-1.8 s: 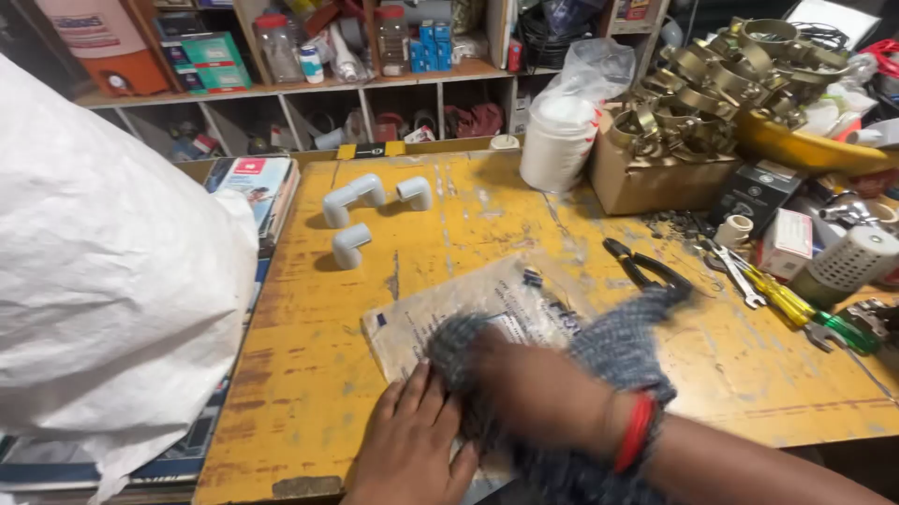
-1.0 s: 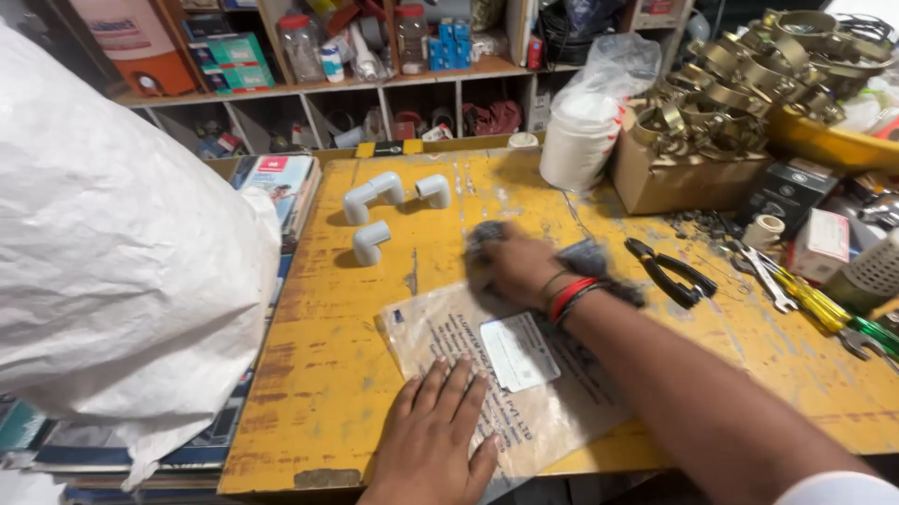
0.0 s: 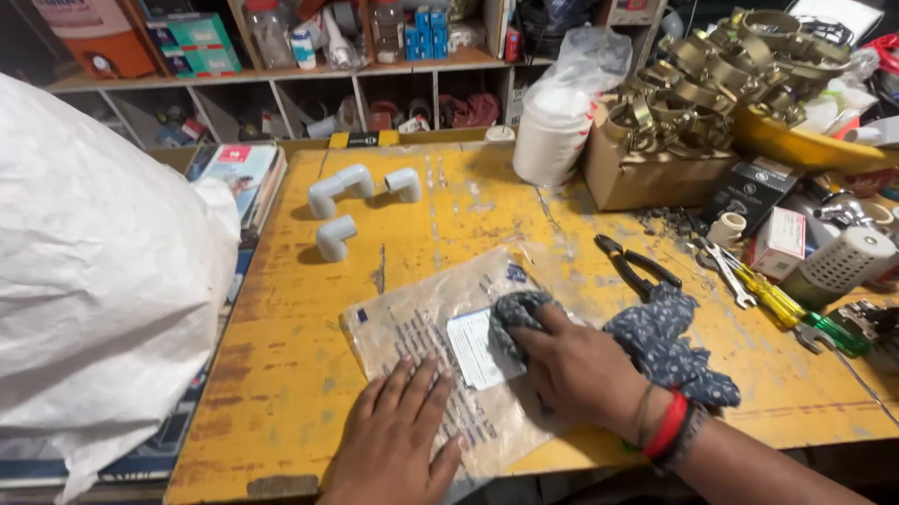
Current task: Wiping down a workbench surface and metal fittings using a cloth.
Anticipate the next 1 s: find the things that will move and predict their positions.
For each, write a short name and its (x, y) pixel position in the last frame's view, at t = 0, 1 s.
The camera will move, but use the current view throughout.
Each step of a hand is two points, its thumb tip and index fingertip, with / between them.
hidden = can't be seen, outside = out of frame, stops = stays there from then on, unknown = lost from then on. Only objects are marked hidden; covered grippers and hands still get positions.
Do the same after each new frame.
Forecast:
blue floral cloth: (639, 337) (620, 316)
left hand: (455, 444)/(444, 376) (475, 295)/(471, 286)
right hand: (532, 372)/(510, 339) (499, 311)/(489, 275)

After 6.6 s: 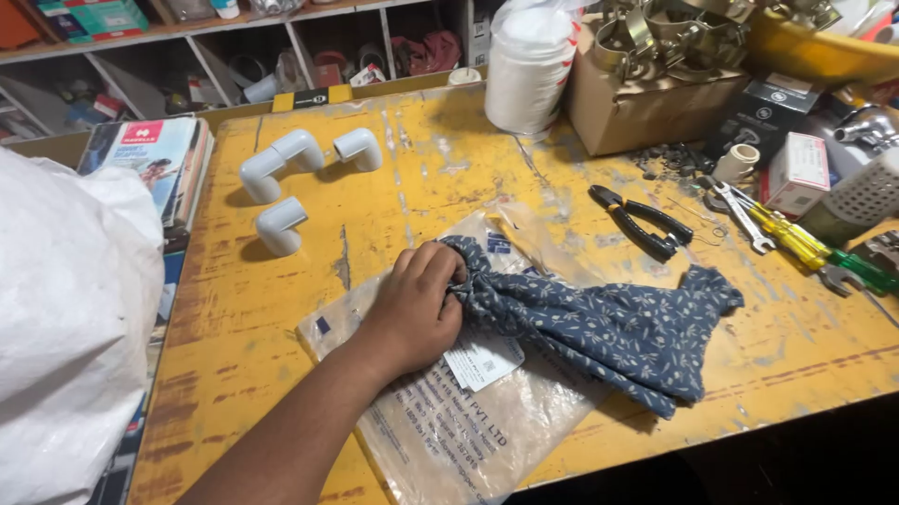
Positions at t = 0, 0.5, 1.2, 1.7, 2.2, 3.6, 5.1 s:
blue floral cloth: (604, 325) (591, 333) (541, 354) (593, 351) (604, 323) (487, 210) (681, 171)
clear printed plastic bag with white label: (471, 368) (471, 368) (471, 368) (436, 353) (451, 321) (479, 313) (476, 280)
left hand: (447, 298)/(455, 273) (447, 304)/(445, 262) (430, 295)/(437, 279) (450, 433)/(414, 347) (496, 456)/(486, 402) (486, 433)/(488, 399) (355, 272)/(354, 266)

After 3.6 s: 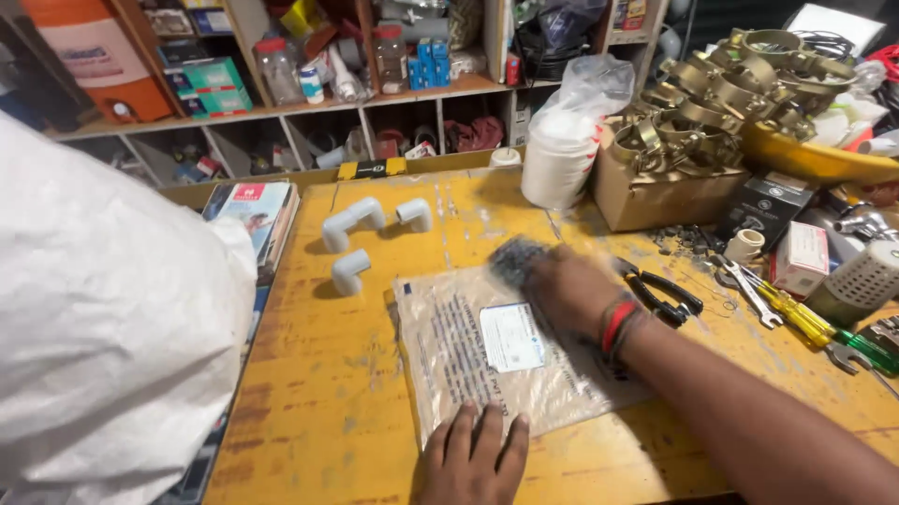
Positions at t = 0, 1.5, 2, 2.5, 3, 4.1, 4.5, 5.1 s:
blue floral cloth: (523, 264) (691, 241) (682, 236) (521, 308) (472, 241) (595, 251) (578, 324) (546, 369)
clear printed plastic bag with white label: (513, 348) (511, 323) (519, 363) (511, 367) (527, 363) (530, 366) (514, 369) (512, 351)
left hand: (514, 455)/(517, 424) (411, 308)/(409, 303) (443, 334)/(441, 310) (468, 342)/(459, 313) (477, 358)/(459, 340) (460, 354)/(447, 300) (419, 330)/(421, 263) (435, 325)/(445, 306)
right hand: (524, 319)/(524, 316) (745, 196)/(719, 186) (729, 197)/(722, 184) (526, 337)/(516, 308) (486, 267)/(490, 255) (583, 273)/(589, 274) (469, 324)/(475, 310) (453, 424)/(423, 405)

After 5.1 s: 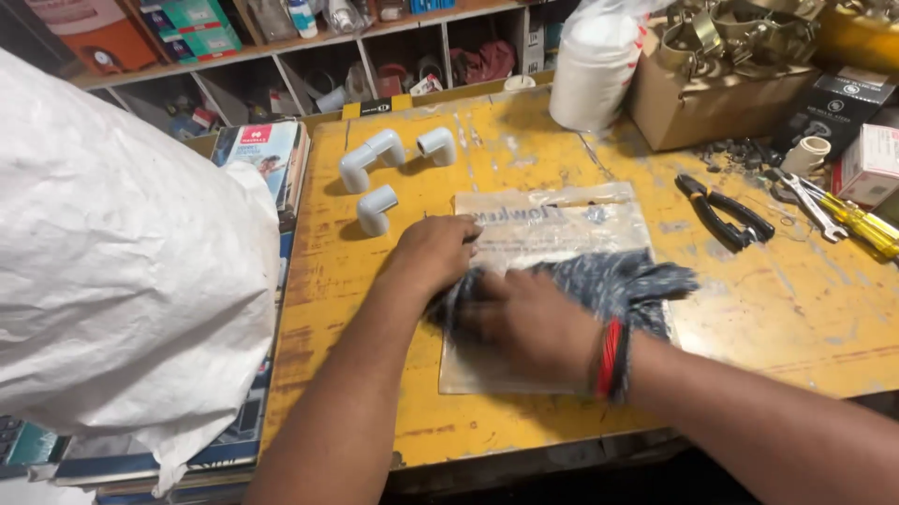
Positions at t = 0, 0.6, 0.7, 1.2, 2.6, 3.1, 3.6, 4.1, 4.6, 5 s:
blue floral cloth: (597, 288) (588, 298) (609, 315) (651, 324) (571, 247) (665, 197) (682, 190) (720, 191) (641, 268) (649, 269)
clear printed plastic bag with white label: (551, 274) (536, 274) (537, 284) (542, 283) (536, 310) (535, 303) (535, 303) (533, 305) (514, 306) (516, 310)
left hand: (470, 250)/(478, 231) (488, 246)/(476, 232) (491, 244)/(477, 229) (491, 246)/(477, 226) (506, 290)/(494, 252) (515, 275)/(501, 238) (468, 231)/(460, 208) (464, 242)/(461, 212) (466, 236)/(470, 212) (531, 207)/(521, 183)
right hand: (499, 344)/(467, 326) (516, 373)/(485, 357) (574, 401)/(564, 393) (588, 379)/(547, 343) (591, 263)/(602, 244) (684, 157)/(674, 172) (735, 135)/(691, 170) (788, 138)/(733, 138) (559, 301)/(554, 275) (563, 302)/(552, 279)

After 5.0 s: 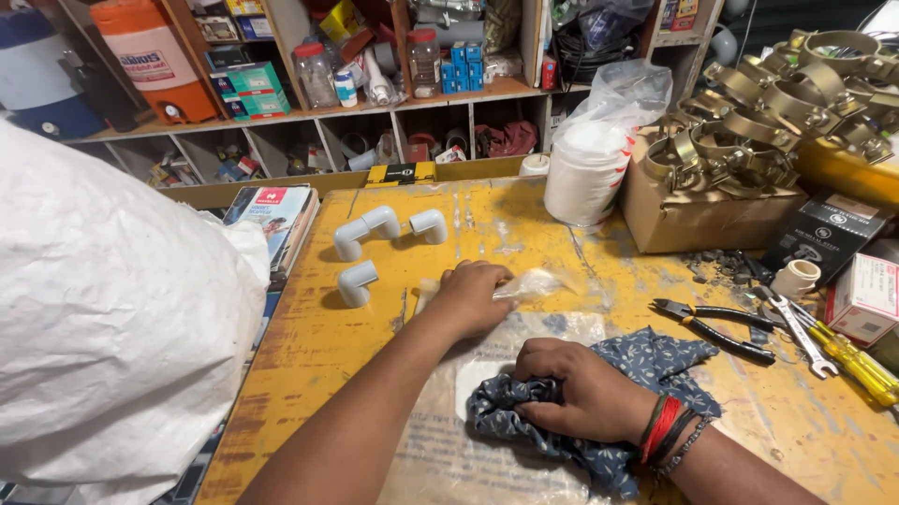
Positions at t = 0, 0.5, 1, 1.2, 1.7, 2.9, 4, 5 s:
blue floral cloth: (618, 386) (617, 384) (591, 386) (611, 348) (663, 324) (642, 398) (549, 315) (532, 332)
clear printed plastic bag with white label: (492, 407) (492, 415) (515, 402) (517, 395) (523, 388) (510, 397) (495, 410) (529, 411)
left hand: (514, 301)/(507, 275) (477, 298)/(473, 291) (461, 280)/(459, 280) (454, 273)/(448, 272) (455, 278)/(448, 276) (501, 325)/(488, 300) (438, 407)/(401, 335) (441, 409)/(395, 337)
right hand: (527, 412)/(519, 384) (535, 386)/(532, 358) (591, 350)/(569, 345) (637, 323)/(612, 313) (703, 301)/(680, 287) (577, 358)/(562, 350) (446, 330)/(435, 313) (449, 338)/(437, 326)

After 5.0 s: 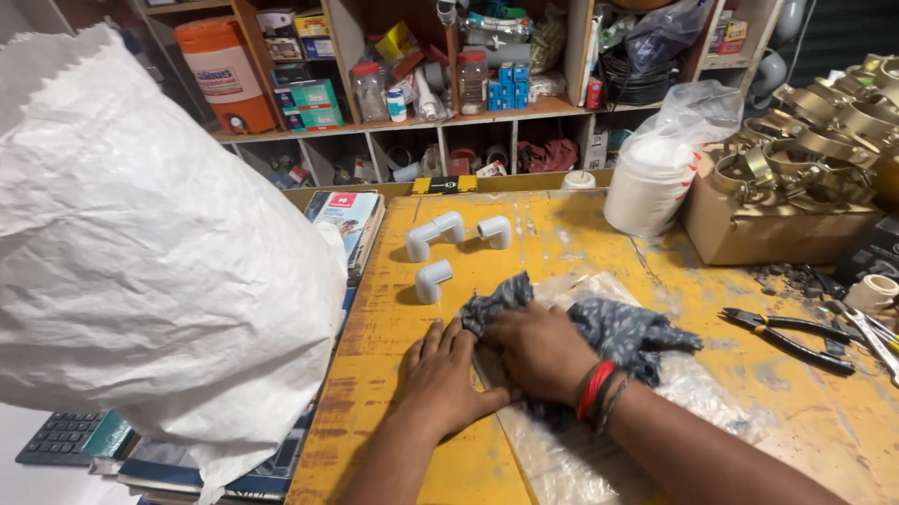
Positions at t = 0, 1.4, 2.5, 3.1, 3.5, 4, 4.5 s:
blue floral cloth: (597, 334) (566, 365) (570, 494) (733, 469) (616, 392) (725, 404) (861, 410)
clear printed plastic bag with white label: (597, 407) (607, 435) (582, 372) (587, 382) (568, 389) (585, 379) (655, 406)
left hand: (513, 400)/(465, 333) (503, 325)/(484, 308) outside/(578, 436) (521, 391)/(504, 345) (531, 407)/(501, 346) (529, 408)/(515, 352) (595, 407)/(615, 404)
right hand: (517, 336)/(505, 325) (597, 292)/(590, 289) (606, 335)/(580, 326) (694, 425)/(677, 375) (597, 322)/(575, 289) (729, 423)/(705, 363) outside/(879, 369)

